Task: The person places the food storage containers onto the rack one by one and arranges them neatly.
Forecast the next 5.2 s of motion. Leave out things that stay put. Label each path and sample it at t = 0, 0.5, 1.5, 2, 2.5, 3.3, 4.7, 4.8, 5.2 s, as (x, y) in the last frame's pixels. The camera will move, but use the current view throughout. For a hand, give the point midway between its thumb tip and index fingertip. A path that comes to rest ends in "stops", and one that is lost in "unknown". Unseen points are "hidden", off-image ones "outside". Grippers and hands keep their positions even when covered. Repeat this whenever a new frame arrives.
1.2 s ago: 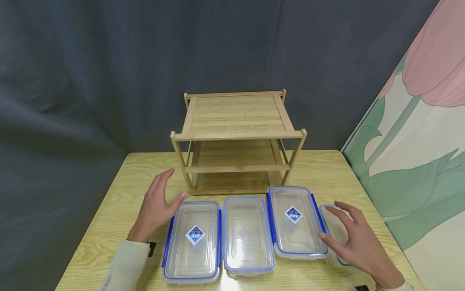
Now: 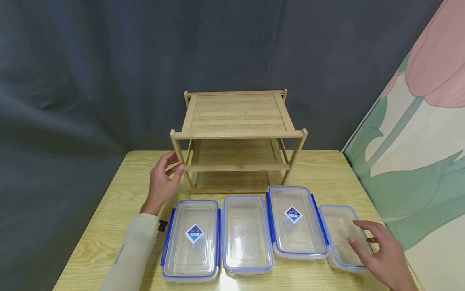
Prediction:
small clear container with light blue rim: (344, 237) (344, 237) (344, 237) (345, 237) (348, 236) (353, 221) (350, 184) (348, 182) (338, 172)
right hand: (357, 230) (364, 233) (369, 243) (369, 241) (372, 242) (383, 228) (387, 195) (386, 193) (378, 184)

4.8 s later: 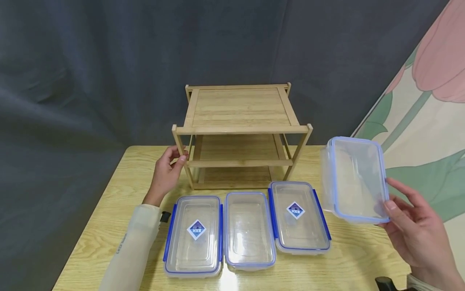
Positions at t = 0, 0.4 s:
small clear container with light blue rim: (356, 179) (347, 170)
right hand: (392, 191) (385, 181)

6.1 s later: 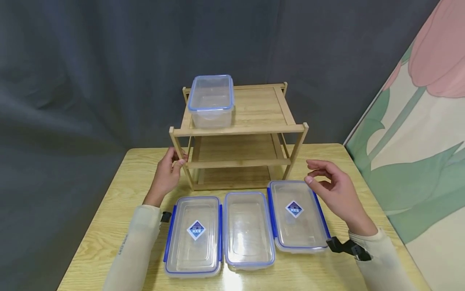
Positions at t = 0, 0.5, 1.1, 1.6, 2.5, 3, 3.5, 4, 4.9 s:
large clear container with dark blue clips and diamond label: (298, 217) (298, 217) (298, 217) (298, 217) (299, 217) (302, 218) (307, 217) (311, 212) (311, 198)
right hand: (312, 170) (312, 186) (311, 197) (311, 202) (314, 200) (318, 200) (324, 198) (330, 192) (335, 176)

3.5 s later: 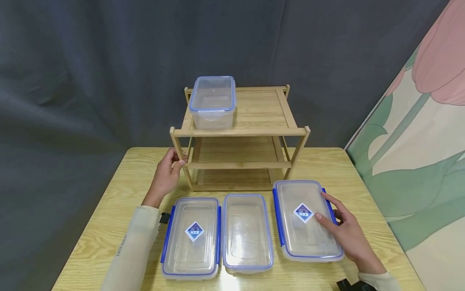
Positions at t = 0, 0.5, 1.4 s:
large clear container with dark blue clips and diamond label: (307, 221) (311, 216) (312, 202)
right hand: (325, 202) (331, 196) (336, 180)

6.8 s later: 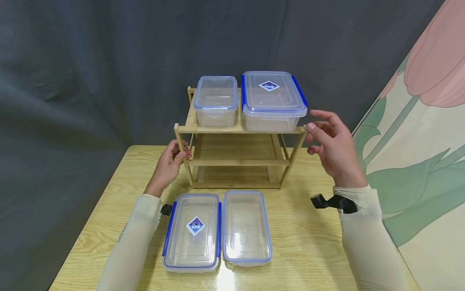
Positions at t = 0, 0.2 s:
right hand: (314, 118) (307, 130)

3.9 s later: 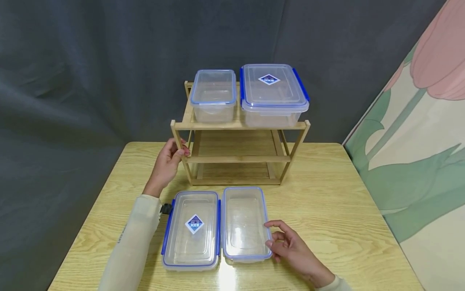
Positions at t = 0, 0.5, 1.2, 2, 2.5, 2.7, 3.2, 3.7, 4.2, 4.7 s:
long clear container with light blue rim: (247, 225) (247, 224) (247, 221) (245, 211) (240, 203) (237, 198) (228, 187) (223, 174) (221, 164) (219, 159)
right hand: (271, 236) (273, 238) (274, 234) (274, 225) (272, 219) (269, 215) (259, 203) (253, 191) (250, 176) (246, 169)

